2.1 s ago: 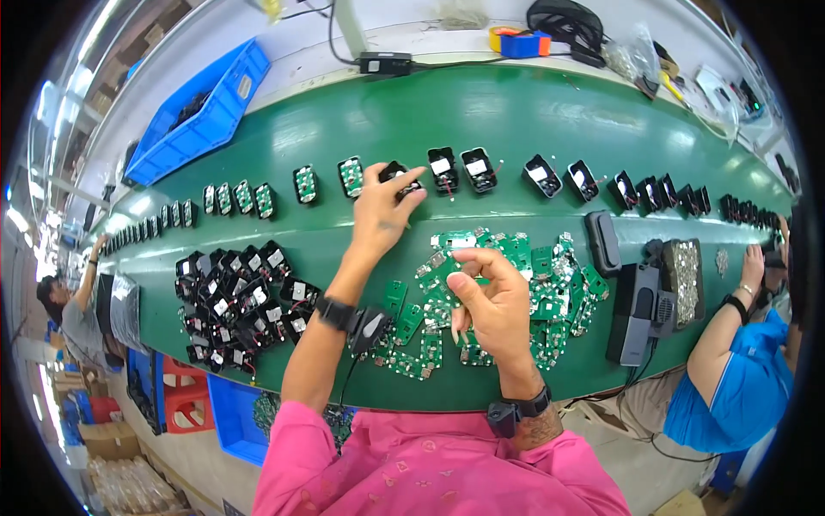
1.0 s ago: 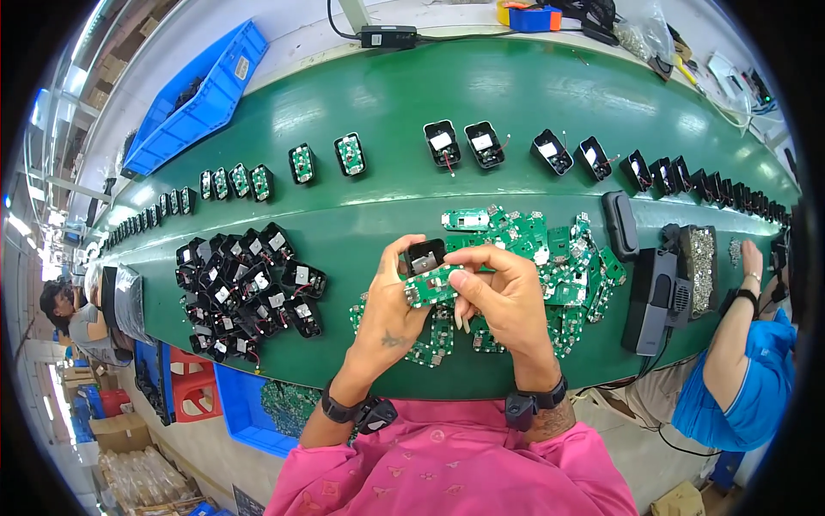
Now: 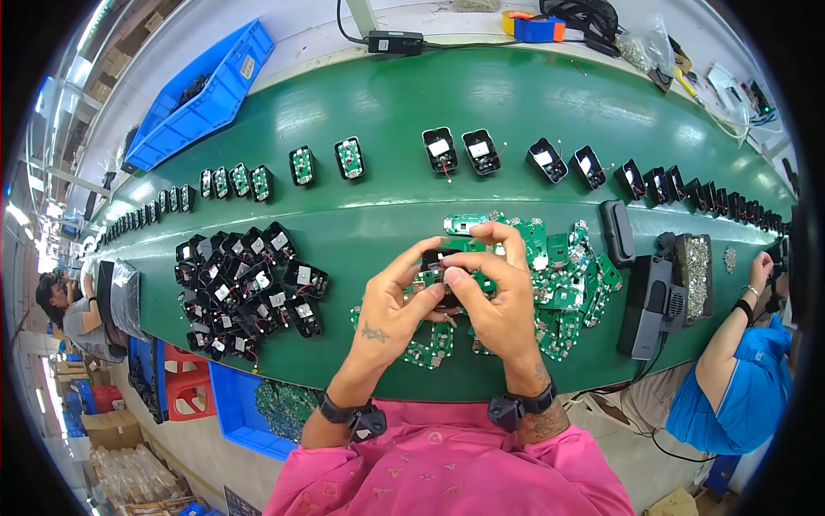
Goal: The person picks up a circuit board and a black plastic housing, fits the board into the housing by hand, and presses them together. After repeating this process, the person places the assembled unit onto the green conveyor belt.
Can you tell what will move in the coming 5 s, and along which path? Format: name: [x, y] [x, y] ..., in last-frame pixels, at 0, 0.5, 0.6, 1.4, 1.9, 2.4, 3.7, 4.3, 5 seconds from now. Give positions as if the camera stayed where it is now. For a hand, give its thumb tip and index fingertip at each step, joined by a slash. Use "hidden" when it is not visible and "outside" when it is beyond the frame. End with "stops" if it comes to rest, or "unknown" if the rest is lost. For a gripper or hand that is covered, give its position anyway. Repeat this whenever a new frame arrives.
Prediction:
black plastic housing: [436, 264] [429, 260] [421, 259] [409, 275] [396, 270] [408, 279] [417, 284] [420, 283] [393, 221]
green circuit board: [432, 277] [429, 276] [426, 277] [412, 295] [403, 287] [410, 289] [418, 285] [420, 283] [393, 221]
left hand: [441, 288]/[435, 240] [434, 289]/[419, 239] [423, 290]/[403, 238] [402, 309]/[411, 257] [396, 301]/[397, 255] [415, 315]/[397, 260] [409, 286]/[404, 258] [409, 281]/[405, 258] [380, 222]/[379, 206]
right hand: [454, 276]/[454, 262] [449, 283]/[454, 278] [446, 285]/[454, 281] [427, 307]/[434, 306] [418, 304]/[421, 296] [427, 290]/[429, 295] [427, 289]/[431, 278] [428, 284]/[420, 245] [421, 254]/[423, 224]

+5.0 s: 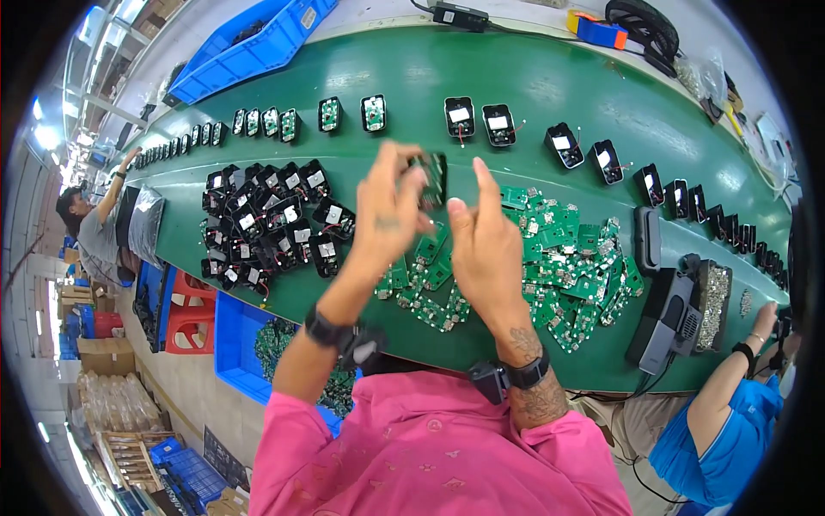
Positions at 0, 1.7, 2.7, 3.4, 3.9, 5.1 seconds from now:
black plastic housing: [429, 179] [391, 119] stops
green circuit board: [429, 179] [391, 118] stops
black plastic housing: [460, 117] [393, 226] [417, 238] [421, 248] [406, 235] [442, 247]
green circuit board: hidden [414, 271] [421, 267] [410, 285] [459, 231] [421, 252]
left hand: [417, 174]/[418, 160] [402, 248]/[419, 242] [426, 268]/[433, 251] [428, 278]/[431, 262] [414, 252]/[421, 246] [433, 255]/[430, 217]
right hand: [452, 212]/[459, 185] [437, 262]/[428, 243] [435, 262]/[439, 248] [430, 269]/[430, 271] [475, 215]/[470, 219] [432, 247]/[428, 236]

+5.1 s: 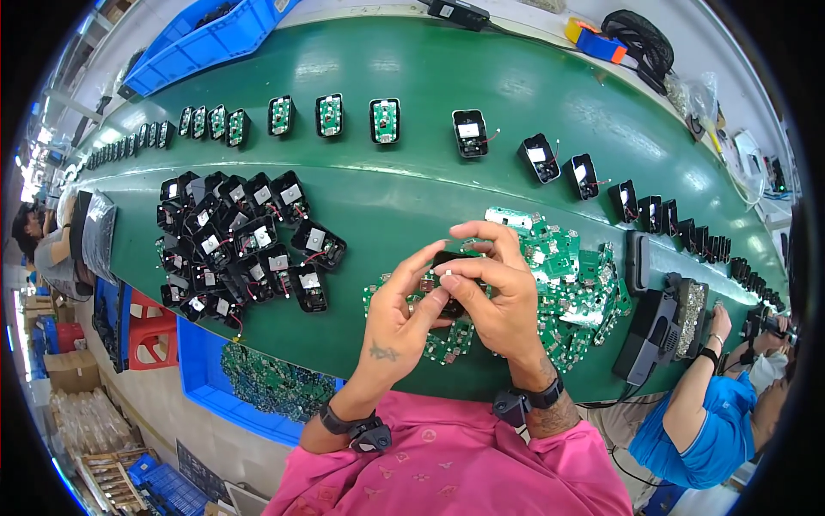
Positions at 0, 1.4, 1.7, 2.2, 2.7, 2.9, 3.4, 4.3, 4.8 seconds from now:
black plastic housing: [450, 277] [412, 282] [407, 288] [412, 287] [430, 297] [438, 283] [439, 258] [426, 275] [416, 274]
green circuit board: [432, 286] [414, 305] [410, 311] [417, 307] [439, 309] [447, 294] [444, 282] [426, 278] [417, 278]
left hand: [446, 290]/[439, 244] [415, 315]/[416, 267] [410, 319]/[416, 276] [413, 315]/[417, 275] [440, 320]/[442, 270] [444, 316]/[447, 266] [425, 291]/[432, 252] [428, 266]/[426, 243] [426, 264]/[426, 234]
right hand: [445, 283]/[441, 271] [444, 321]/[449, 317] [447, 323]/[451, 320] [442, 312]/[446, 314] [470, 298]/[473, 298] [468, 301]/[470, 316] [456, 291]/[461, 310] [449, 270]/[448, 241] [440, 266]/[436, 232]

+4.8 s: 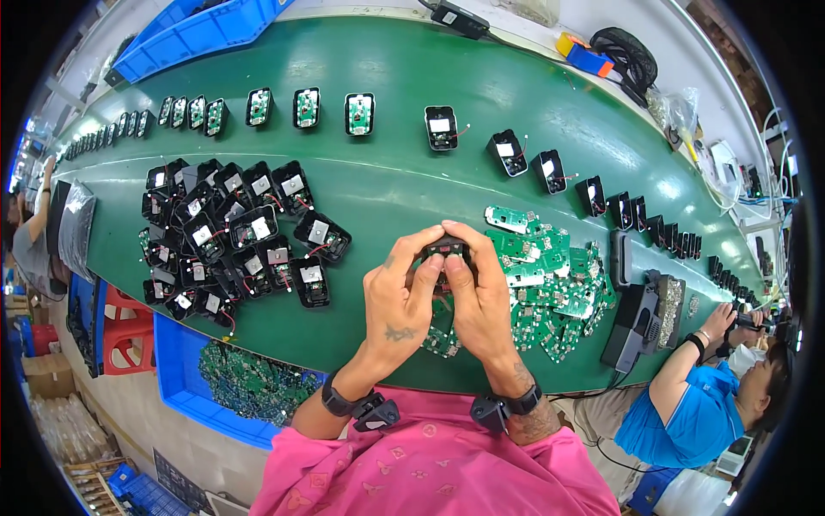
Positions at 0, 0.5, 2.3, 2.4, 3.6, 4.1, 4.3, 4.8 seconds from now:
black plastic housing: [445, 261] [504, 195] [429, 134] stops
green circuit board: [445, 264] [504, 195] [429, 133] stops
black plastic housing: [441, 128] [442, 122] [409, 268] [411, 267] [465, 271] [459, 258] [462, 269] [461, 272]
green circuit board: hidden hidden [442, 266] [441, 267] [452, 289] [456, 284] [453, 295] [451, 297]
left hand: [438, 256]/[437, 228] [449, 143]/[436, 94] [434, 286]/[413, 249] [435, 287]/[409, 245] [458, 297]/[445, 243] [445, 293]/[434, 235] [443, 306]/[441, 243] [437, 309]/[451, 253]
right hand: [451, 258]/[447, 225] [511, 192]/[509, 167] [453, 288]/[456, 269] [455, 288]/[457, 271] [474, 289]/[465, 274] [467, 301]/[475, 300] [466, 310]/[474, 311] [464, 314]/[473, 313]

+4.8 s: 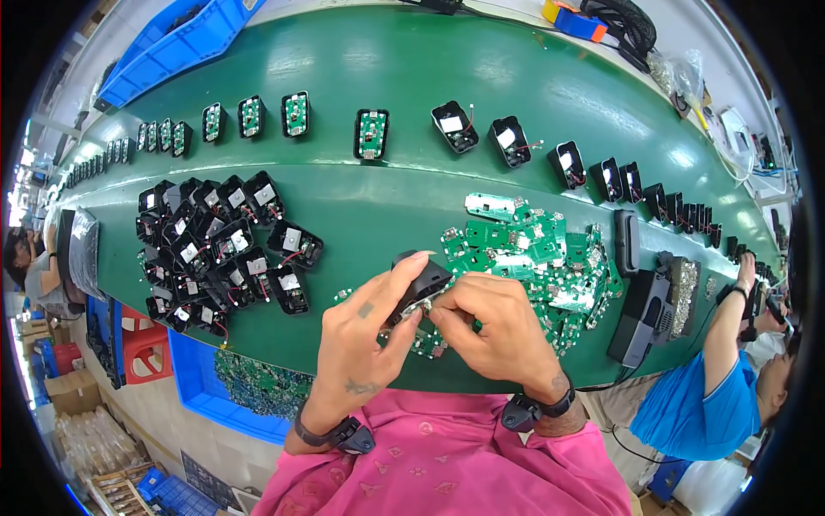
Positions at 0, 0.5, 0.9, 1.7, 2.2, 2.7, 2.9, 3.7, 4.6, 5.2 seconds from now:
black plastic housing: [420, 280] [420, 266] [424, 260] [448, 286] [456, 262] [447, 270] [448, 264] [319, 120] [277, 133] [277, 133]
green circuit board: [424, 302] [422, 283] [436, 283] [469, 305] [455, 293] [447, 275] [448, 271] [319, 119] [277, 132] [277, 132]
black plastic housing: [454, 126] [454, 126] [454, 126] [454, 126] [454, 126] [454, 126] [454, 126] [426, 117] [253, 352] [314, 357]
green circuit board: [348, 307] [348, 307] [348, 307] [348, 307] [348, 307] [348, 307] [348, 307] [348, 307] [348, 307] [408, 327]
left hand: [412, 314]/[419, 255] [417, 295]/[410, 240] [430, 298]/[430, 257] [441, 324]/[452, 264] [430, 288]/[439, 237] [437, 278]/[430, 245] [435, 269]/[430, 245] [311, 109]/[312, 96] [282, 337]/[285, 315] [368, 345]/[363, 339]
right hand: [440, 319]/[449, 317] [442, 294]/[447, 292] [451, 293]/[448, 265] [479, 294]/[485, 304] [462, 292]/[471, 306] [459, 274]/[469, 273] [454, 268]/[455, 232] [424, 141]/[446, 133] [358, 363]/[353, 314] [413, 333]/[409, 332]

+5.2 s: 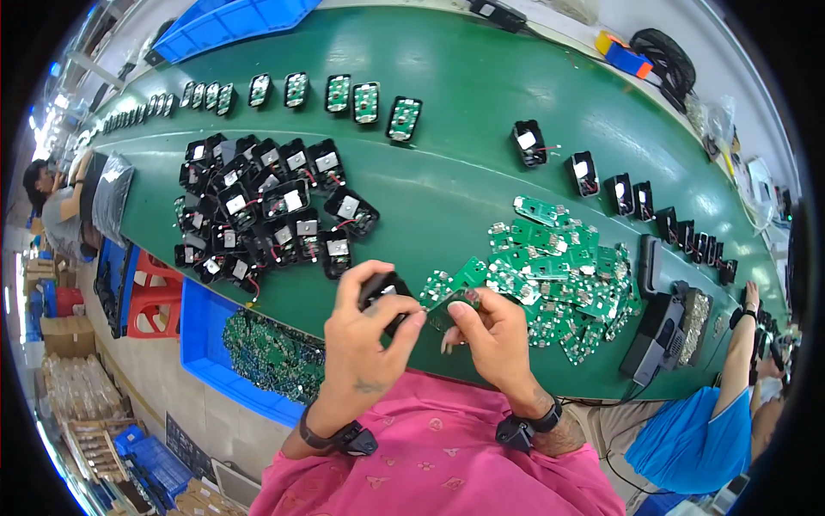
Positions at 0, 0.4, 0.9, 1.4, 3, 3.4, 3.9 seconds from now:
black plastic housing: [385, 299] [443, 297] [466, 279] [488, 292] [510, 312] [499, 302] [480, 282]
green circuit board: [450, 307] [473, 295] [466, 304] [477, 305] [497, 328] [489, 320] [483, 298]
left hand: [411, 317]/[408, 310] [454, 317]/[453, 310] [472, 322]/[447, 250] [469, 319]/[471, 262] [463, 331]/[489, 277] [466, 325]/[479, 274] [474, 318]/[475, 258]
right hand: [451, 315]/[447, 314] [472, 314]/[474, 299] [484, 322]/[483, 305] [495, 311]/[496, 294] [502, 340]/[508, 340] [496, 327]/[501, 328] [501, 297]/[500, 291]

